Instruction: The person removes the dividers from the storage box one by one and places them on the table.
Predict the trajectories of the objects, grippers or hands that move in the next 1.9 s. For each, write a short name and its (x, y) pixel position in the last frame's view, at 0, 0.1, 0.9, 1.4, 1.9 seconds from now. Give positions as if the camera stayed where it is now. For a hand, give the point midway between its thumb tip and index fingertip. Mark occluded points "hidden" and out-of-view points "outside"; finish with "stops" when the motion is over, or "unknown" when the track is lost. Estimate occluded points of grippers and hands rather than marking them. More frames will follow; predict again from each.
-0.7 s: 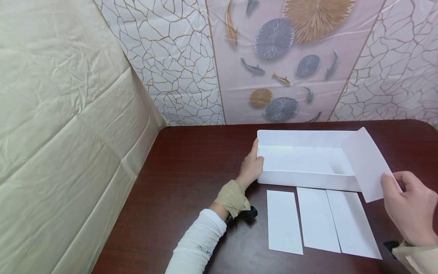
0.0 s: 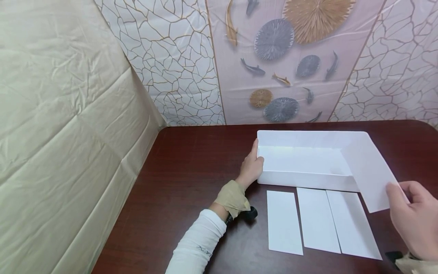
white rectangular plastic divider: (370, 172) (370, 174) (376, 183) (379, 188) (384, 193)
right hand: (395, 186) (395, 188) (401, 197) (403, 201) (409, 207)

